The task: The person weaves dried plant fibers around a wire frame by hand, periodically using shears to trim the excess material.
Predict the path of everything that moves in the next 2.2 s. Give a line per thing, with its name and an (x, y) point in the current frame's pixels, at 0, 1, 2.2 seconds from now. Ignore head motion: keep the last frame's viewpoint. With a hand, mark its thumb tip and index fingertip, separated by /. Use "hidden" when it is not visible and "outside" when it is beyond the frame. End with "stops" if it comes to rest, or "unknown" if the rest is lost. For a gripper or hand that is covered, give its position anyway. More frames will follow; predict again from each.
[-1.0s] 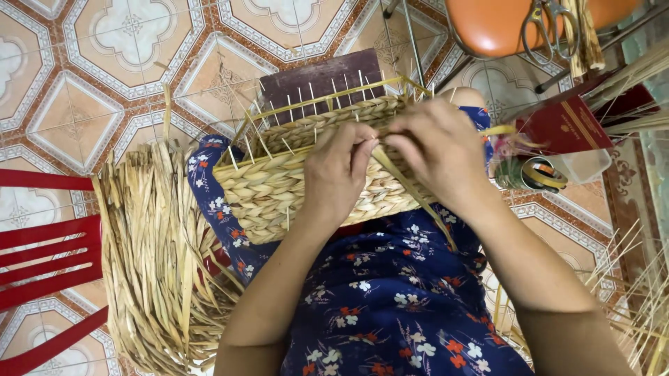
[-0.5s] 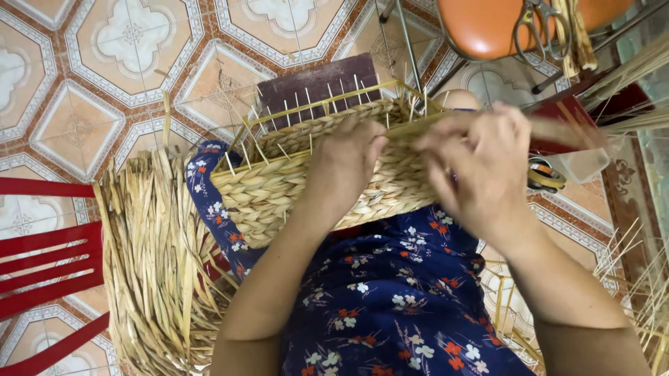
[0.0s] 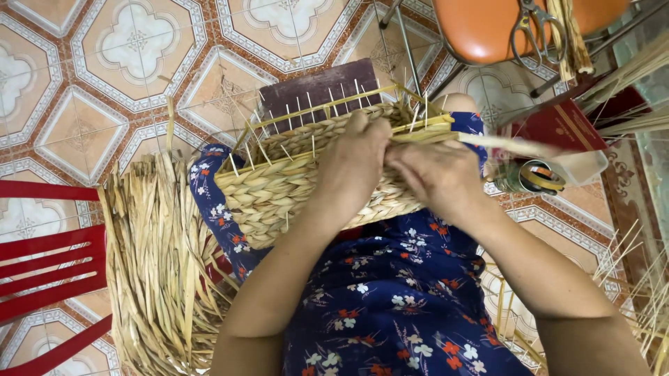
dried plant fiber strand: (450, 136) (439, 127) (441, 168)
left hand: (383, 135)/(377, 145) (388, 130)/(385, 130) (412, 133)/(415, 127)
right hand: (391, 160)/(394, 157) (415, 167)/(429, 144) (435, 136)/(447, 117)

